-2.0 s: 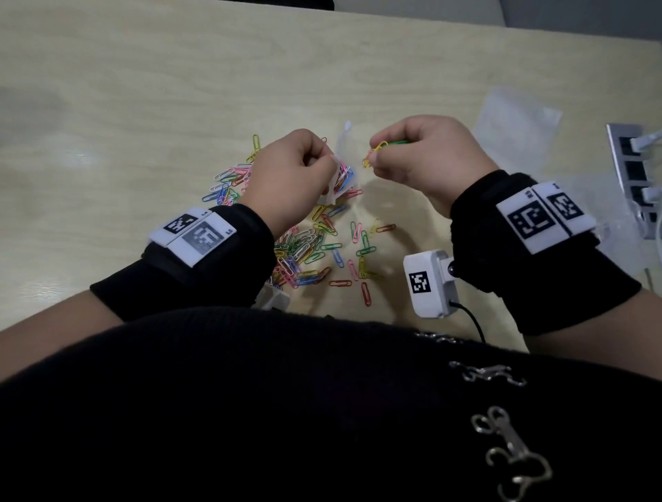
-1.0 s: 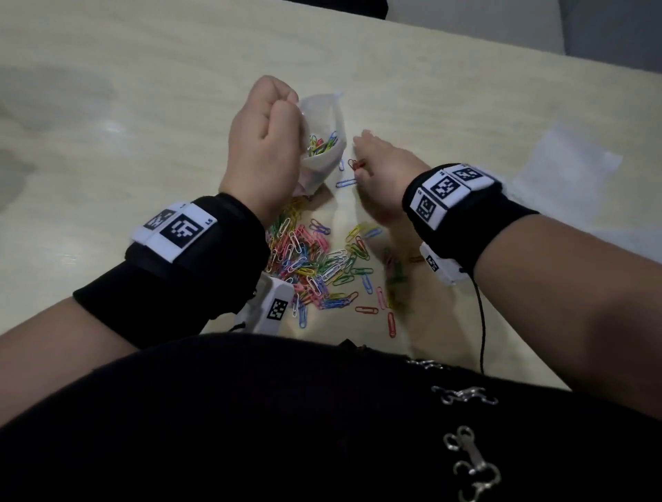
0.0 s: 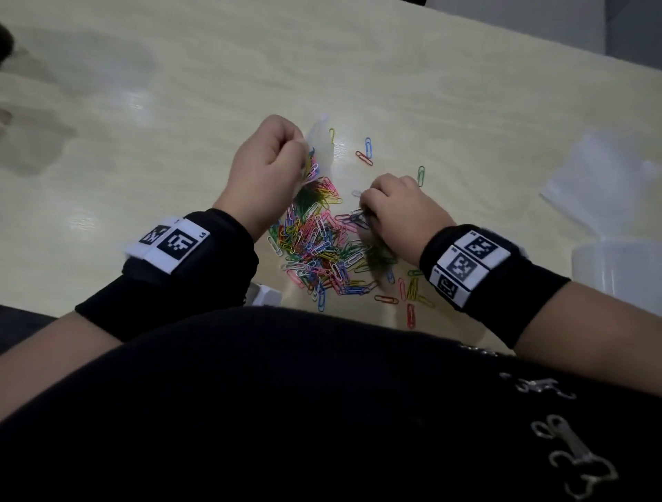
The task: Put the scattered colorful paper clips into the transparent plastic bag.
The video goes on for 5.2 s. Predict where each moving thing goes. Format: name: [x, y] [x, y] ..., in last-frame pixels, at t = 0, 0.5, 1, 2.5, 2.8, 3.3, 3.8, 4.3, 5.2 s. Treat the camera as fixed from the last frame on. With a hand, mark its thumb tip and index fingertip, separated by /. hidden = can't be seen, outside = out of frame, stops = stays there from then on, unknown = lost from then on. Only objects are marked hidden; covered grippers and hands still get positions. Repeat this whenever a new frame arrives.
small transparent plastic bag: [316, 153] [337, 171] [330, 170] [336, 172] [337, 173] [344, 175] [345, 174] [327, 168] [274, 150]
colorful paper clips: [326, 243] [345, 255] [345, 255] [345, 255] [345, 255] [354, 245] [345, 243] [345, 243] [303, 242]
left hand: [300, 147]/[305, 152] [325, 157]/[323, 165] [316, 155]/[314, 163] [329, 159]/[327, 167] [320, 157]/[320, 166] [331, 162]/[331, 172] [335, 165]/[333, 174] [313, 146]/[314, 156] [239, 122]/[246, 127]
right hand: [375, 211]/[365, 201] [376, 183]/[379, 177] [356, 153]/[340, 141] [352, 165]/[341, 157] [369, 189]/[395, 168] [393, 221]/[382, 209] [370, 178]/[377, 169] [365, 136]/[349, 136] [297, 250]/[287, 191]

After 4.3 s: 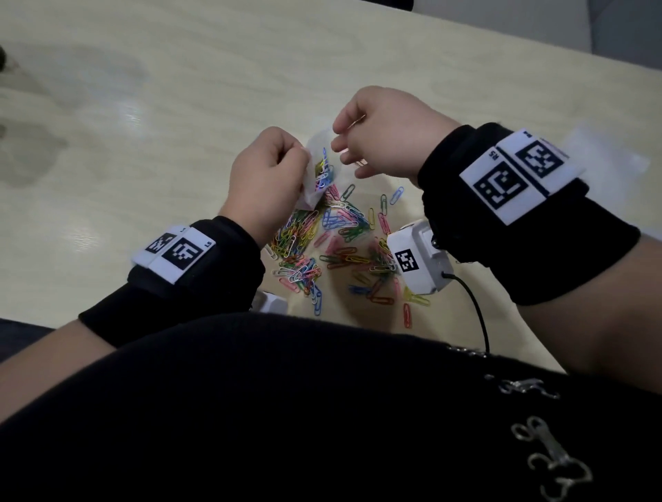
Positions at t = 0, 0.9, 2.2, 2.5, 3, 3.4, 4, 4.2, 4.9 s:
small transparent plastic bag: [319, 171] [265, 154] [333, 183] [328, 182] [279, 158] [275, 157] [328, 178] [331, 182] [320, 173]
colorful paper clips: [333, 240] [297, 245] [348, 247] [348, 247] [296, 249] [341, 236] [372, 243] [375, 235] [369, 244]
left hand: [303, 149]/[304, 159] [230, 128]/[237, 132] [320, 166]/[314, 177] [312, 164]/[313, 176] [246, 125]/[251, 132] [247, 126]/[249, 133] [314, 161]/[313, 171] [318, 169]/[314, 179] [296, 154]/[303, 165]
right hand: [355, 138]/[339, 138] [292, 253]/[281, 196] [347, 154]/[346, 157] [355, 146]/[336, 152] [285, 267]/[273, 217] [312, 273]/[310, 258] [356, 204]/[357, 195] [356, 173]/[362, 166] [378, 156]/[378, 153]

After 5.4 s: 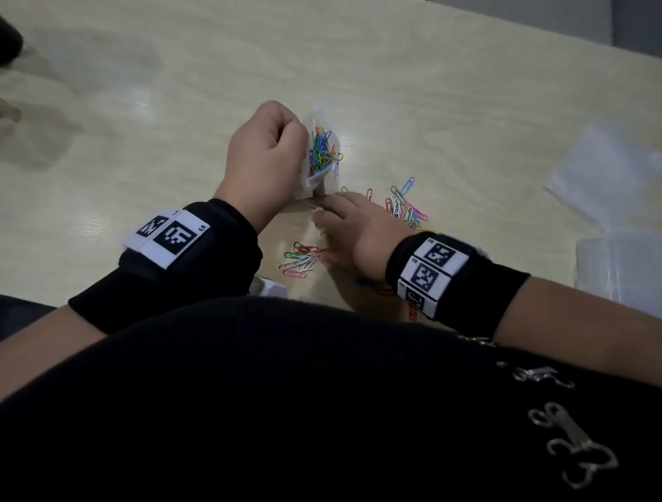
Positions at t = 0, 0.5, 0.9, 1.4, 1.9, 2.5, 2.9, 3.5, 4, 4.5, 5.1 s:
small transparent plastic bag: [322, 153] [340, 164] [345, 170] [340, 164] [320, 161] [309, 149] [314, 152] [353, 174] [355, 177] [347, 180] [329, 158]
colorful paper clips: [378, 226] [383, 240] [386, 249] [386, 249] [386, 249] [388, 219] [396, 217] [382, 238] [395, 242] [389, 245] [366, 240]
left hand: [296, 131]/[302, 139] [321, 150]/[323, 158] [334, 156]/[333, 164] [324, 149]/[326, 156] [301, 132]/[305, 141] [284, 121]/[288, 126] [290, 125]/[295, 132] [346, 149]/[343, 160] [339, 156]/[338, 166] [335, 156]/[334, 168] [311, 115]/[312, 124]
right hand: [325, 256]/[325, 224] [374, 202]/[372, 197] [358, 150]/[350, 144] [350, 153]/[345, 167] [341, 151]/[320, 147] [293, 274]/[284, 224] [340, 254]/[342, 255] [386, 225]/[394, 203] [388, 190]/[394, 185] [376, 157]/[354, 151] [341, 236]/[352, 180]

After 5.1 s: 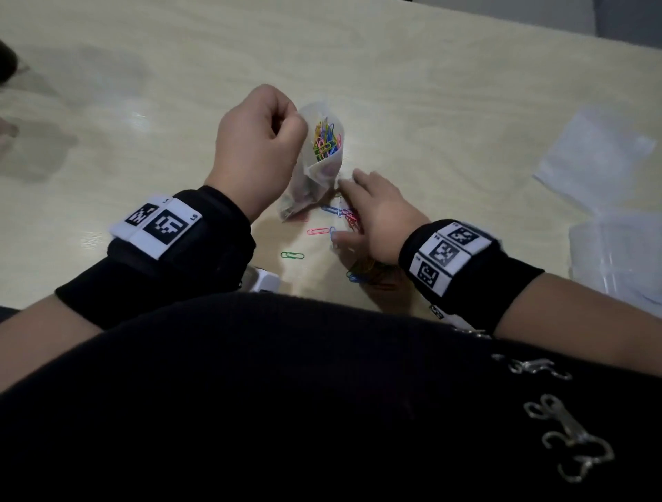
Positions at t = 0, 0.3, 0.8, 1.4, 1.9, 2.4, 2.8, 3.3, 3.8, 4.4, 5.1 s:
small transparent plastic bag: [318, 155] [318, 154] [333, 157] [330, 159] [298, 144] [301, 147] [312, 153] [348, 173] [373, 198] [373, 204] [353, 188]
colorful paper clips: [360, 236] [366, 244] [384, 249] [384, 249] [357, 243] [391, 224] [399, 228] [395, 255] [394, 246] [407, 254] [401, 256]
left hand: [298, 114]/[300, 123] [298, 114]/[299, 126] [316, 132]/[314, 146] [308, 130]/[310, 143] [273, 108]/[276, 119] [277, 112]/[280, 121] [289, 124]/[294, 132] [334, 149]/[335, 160] [360, 184]/[360, 193] [353, 194]/[359, 184] [343, 158]/[351, 157]
right hand: [336, 234]/[344, 178] [365, 216]/[357, 209] [370, 180]/[376, 178] [353, 118]/[336, 119] [355, 222]/[341, 209] [326, 261]/[317, 251] [318, 261]/[312, 257] [386, 227]/[384, 206] [387, 259]/[405, 219] [416, 219]/[420, 215] [415, 176]/[403, 171]

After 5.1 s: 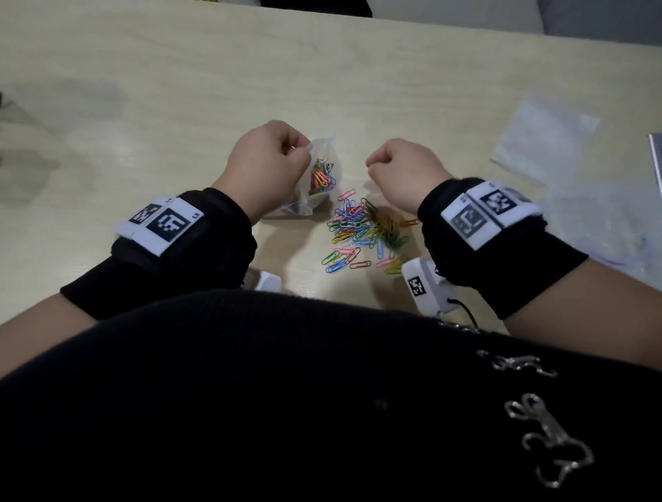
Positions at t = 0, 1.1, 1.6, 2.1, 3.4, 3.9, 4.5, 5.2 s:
small transparent plastic bag: [317, 178] [338, 175] [335, 175] [301, 172] [308, 172] [308, 171] [313, 175] [325, 178]
colorful paper clips: [362, 230] [362, 230] [362, 230] [362, 230] [362, 230] [369, 222] [374, 223] [359, 229]
left hand: [303, 151]/[313, 150] [320, 154]/[334, 148] [314, 155]/[328, 150] [242, 153]/[254, 151] [310, 149]/[302, 156] [307, 144]/[296, 151] [311, 151]/[303, 159] [322, 163]/[313, 172]
right hand: [375, 164]/[366, 162] [373, 166]/[378, 157] [367, 142]/[355, 147] [340, 154]/[341, 174] [328, 150]/[338, 172] [311, 279]/[289, 241] [317, 286]/[296, 244] [374, 223]/[372, 215]

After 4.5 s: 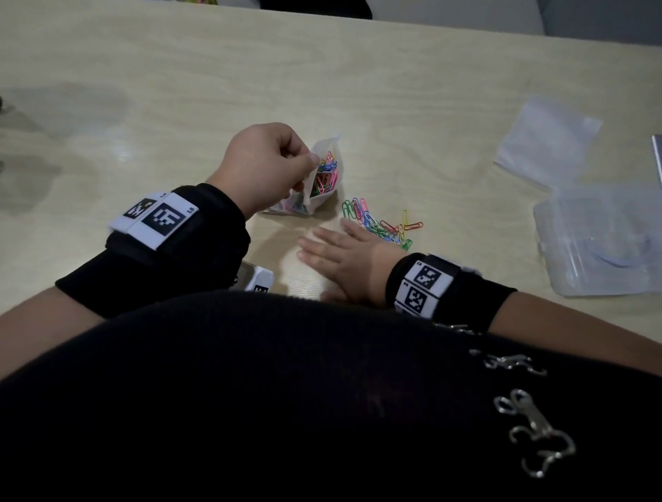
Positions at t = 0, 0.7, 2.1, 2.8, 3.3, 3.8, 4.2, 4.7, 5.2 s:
small transparent plastic bag: [317, 180] [329, 184] [333, 182] [338, 190] [340, 192] [337, 192] [330, 182] [328, 182] [324, 183]
colorful paper clips: [378, 228] [363, 233] [375, 244] [360, 230] [368, 239] [366, 243] [366, 243] [360, 244] [345, 238]
left hand: [315, 156]/[307, 164] [326, 168]/[316, 178] [322, 164]/[317, 173] [330, 179]/[323, 189] [332, 179]/[322, 188] [332, 180]/[325, 190] [316, 164]/[314, 174] [313, 165]/[312, 173] [308, 164]/[308, 172]
right hand: [321, 291]/[300, 248] [378, 227]/[375, 219] [419, 299]/[436, 263] [346, 247]/[376, 202] [387, 224]/[379, 219] [347, 194]/[339, 188] [415, 208]/[411, 193] [391, 260]/[399, 228] [349, 230]/[362, 202]

